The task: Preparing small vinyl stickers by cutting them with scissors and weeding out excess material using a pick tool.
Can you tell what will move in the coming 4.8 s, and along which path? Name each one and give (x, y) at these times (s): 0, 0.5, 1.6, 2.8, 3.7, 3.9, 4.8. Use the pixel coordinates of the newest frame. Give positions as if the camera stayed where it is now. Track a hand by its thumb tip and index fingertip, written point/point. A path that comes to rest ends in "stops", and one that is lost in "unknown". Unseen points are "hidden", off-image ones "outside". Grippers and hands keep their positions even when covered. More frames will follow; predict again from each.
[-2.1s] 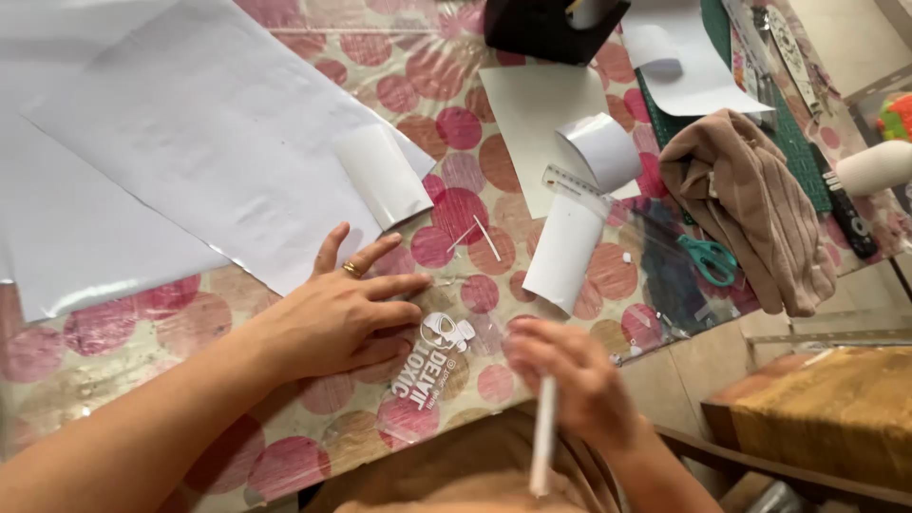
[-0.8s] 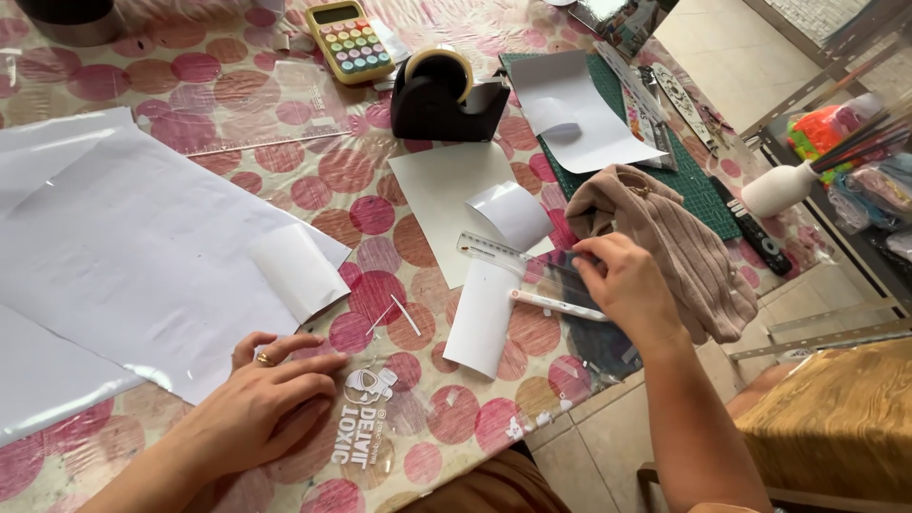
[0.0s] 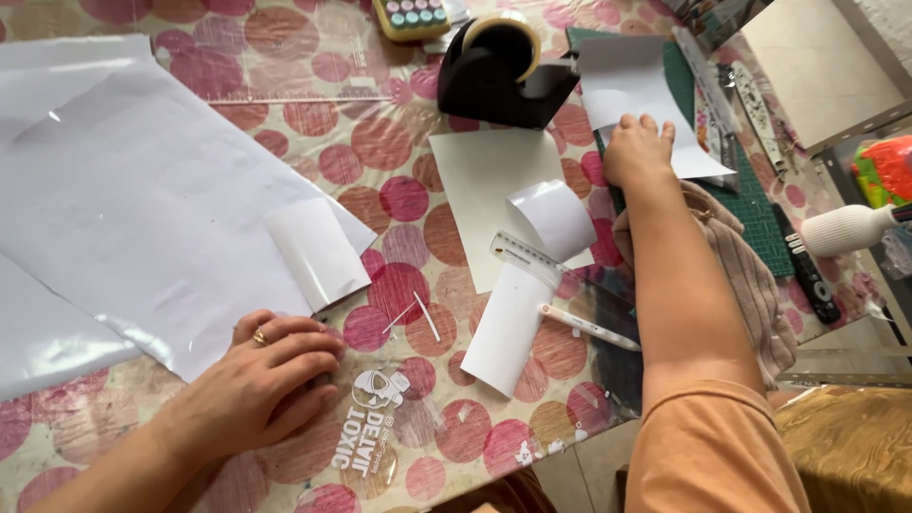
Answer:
glossy white sticker backing rectangle: (318, 254) (318, 254) (386, 351) (391, 401) (359, 423) (365, 412) (418, 411)
small curled white paper scrap: (610, 111) (616, 189) (599, 180) stops
left hand: (333, 388)/(338, 368) (334, 404)/(325, 394) (339, 391)/(357, 380) outside outside/(379, 462) outside/(378, 464) (387, 451)/(394, 372)
right hand: (618, 148)/(618, 131) (632, 159)/(648, 162) (433, 359)/(428, 338) (381, 358)/(390, 356) (375, 496)/(341, 400) (404, 393)/(378, 351) (448, 459)/(447, 474)

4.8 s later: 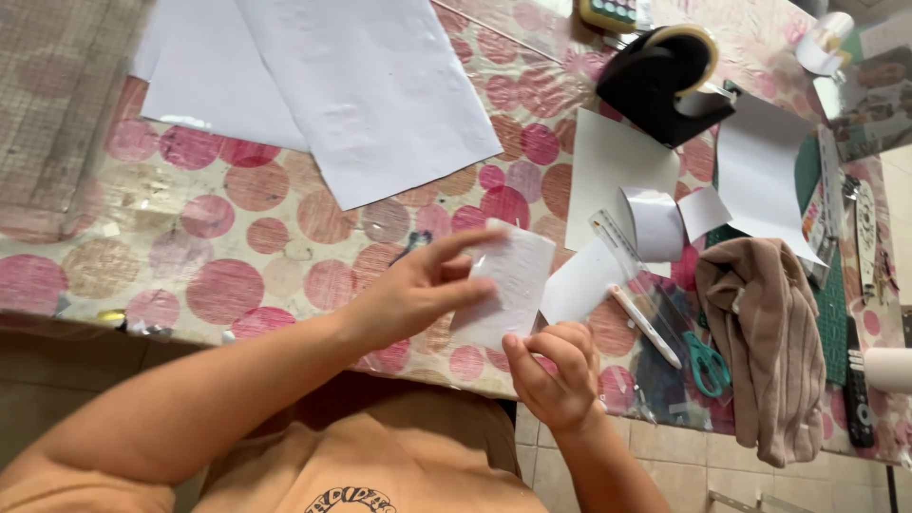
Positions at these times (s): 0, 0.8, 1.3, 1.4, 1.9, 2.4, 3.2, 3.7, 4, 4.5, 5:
teal-handled scissors: (701, 355) (701, 355) (699, 351) (697, 348) (695, 346) (703, 370) (550, 361) (554, 355) (559, 350) (564, 361) (571, 342)
glossy white sticker backing rectangle: (506, 285) (532, 250) (526, 245) (529, 247) (528, 241) (528, 239) (527, 242) (530, 247) (535, 261) (544, 280) (541, 288)
left hand: (488, 286)/(511, 238) (542, 280)/(560, 253) (536, 269)/(551, 235) (537, 269)/(549, 231) (536, 265)/(547, 227) (537, 262)/(556, 223) (541, 270)/(557, 220) (542, 275)/(559, 227) (546, 290)/(567, 244) (547, 312)/(576, 260) (549, 316)/(576, 266)
right hand: (512, 333)/(513, 338) (706, 360)/(710, 362) (713, 378)/(721, 358) (697, 376)/(711, 347) (694, 360)/(708, 354) (711, 407)/(718, 403) (546, 408)/(524, 405) (534, 392)/(530, 404) (532, 380)/(533, 401) (534, 374)/(537, 395) (538, 356)/(545, 375)

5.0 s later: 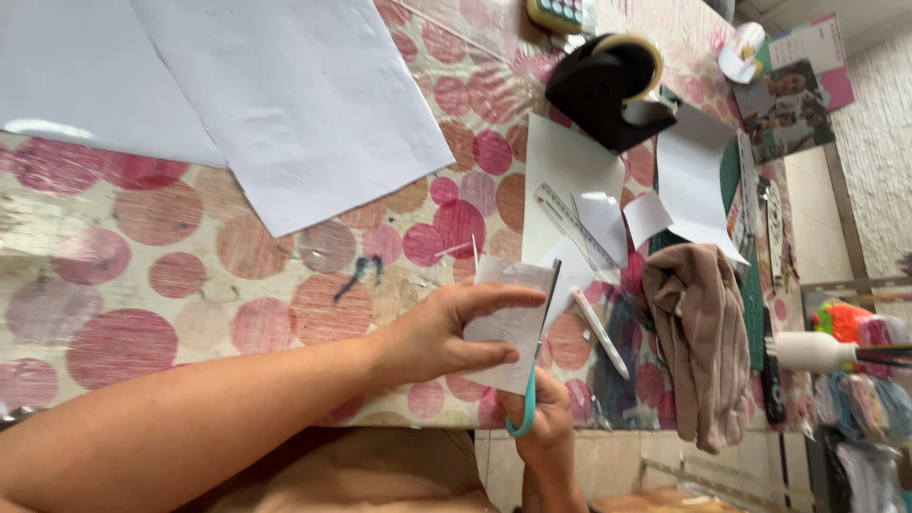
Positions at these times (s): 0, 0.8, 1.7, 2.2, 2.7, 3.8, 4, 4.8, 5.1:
teal-handled scissors: (533, 368) (596, 338) (583, 349) (580, 349) (579, 348) (577, 348) (583, 346) (554, 411) (553, 407)
glossy white sticker backing rectangle: (506, 323) (489, 299) (486, 295) (483, 297) (484, 299) (481, 298) (487, 310) (487, 349) (487, 352)
left hand: (515, 353)/(542, 299) (505, 305)/(513, 288) (501, 300)/(508, 277) (500, 295)/(510, 272) (502, 297)/(511, 274) (502, 294)/(508, 279) (502, 309)/(510, 300) (500, 363)/(520, 349) (495, 369)/(522, 359)
right hand: (501, 383)/(508, 402) (584, 377)/(546, 371) (554, 391)/(526, 374) (548, 388)/(524, 371) (547, 384)/(525, 371) (548, 386)/(523, 373) (557, 391)/(529, 379) (562, 461)/(542, 454) (561, 456)/(542, 456)

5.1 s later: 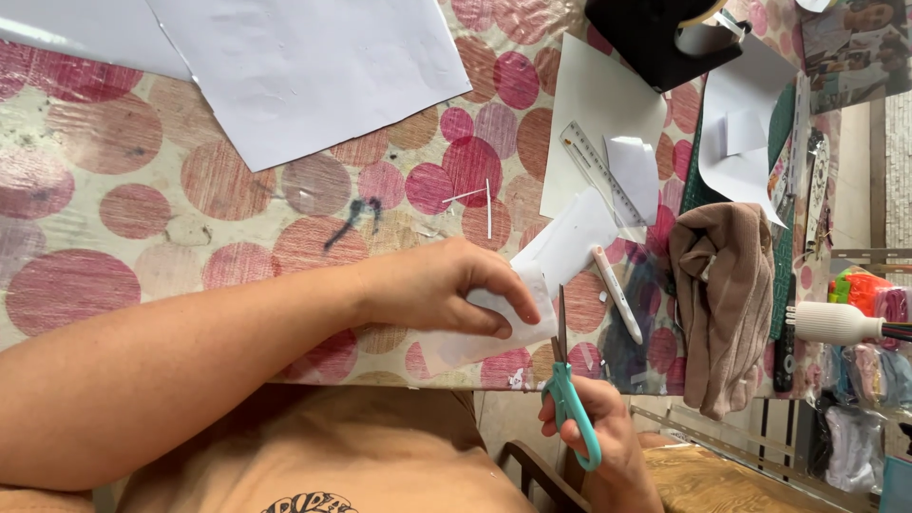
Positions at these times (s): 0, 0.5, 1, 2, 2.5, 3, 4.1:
teal-handled scissors: (561, 372) (559, 373) (554, 373) (657, 311) (710, 360) (570, 366) (527, 359)
glossy white sticker backing rectangle: (494, 313) (488, 319) (484, 338) (499, 348) (565, 287) (519, 250) (523, 277)
left hand: (503, 333)/(534, 324) (501, 339)/(531, 327) (500, 357)/(530, 345) (516, 377)/(549, 307) (528, 340)/(571, 309) (519, 280)/(534, 256) (517, 309)/(552, 275)
right hand: (567, 427)/(544, 419) (562, 426)/(547, 423) (551, 425)/(544, 424) (562, 330)/(592, 295) (614, 312)/(655, 310) (543, 420)/(515, 390) (495, 397)/(491, 407)

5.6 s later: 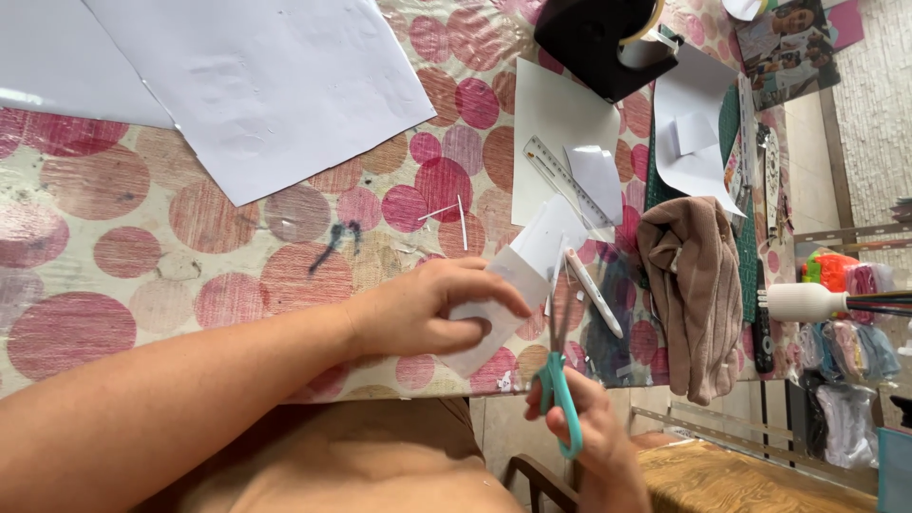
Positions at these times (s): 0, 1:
teal-handled scissors: (556, 363) (538, 372)
glossy white sticker backing rectangle: (490, 309) (467, 367)
left hand: (474, 328)/(526, 320) (457, 363)/(522, 364)
right hand: (551, 415)/(532, 396) (533, 422)/(552, 423)

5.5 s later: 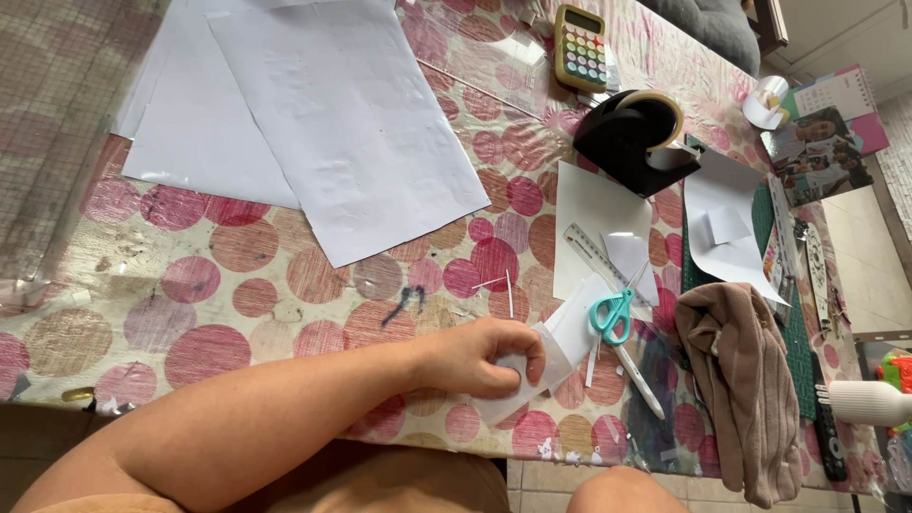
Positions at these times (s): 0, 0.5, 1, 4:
left hand: (507, 378)/(534, 383) (510, 379)/(536, 382) (508, 376)/(533, 378) (516, 370)/(530, 362)

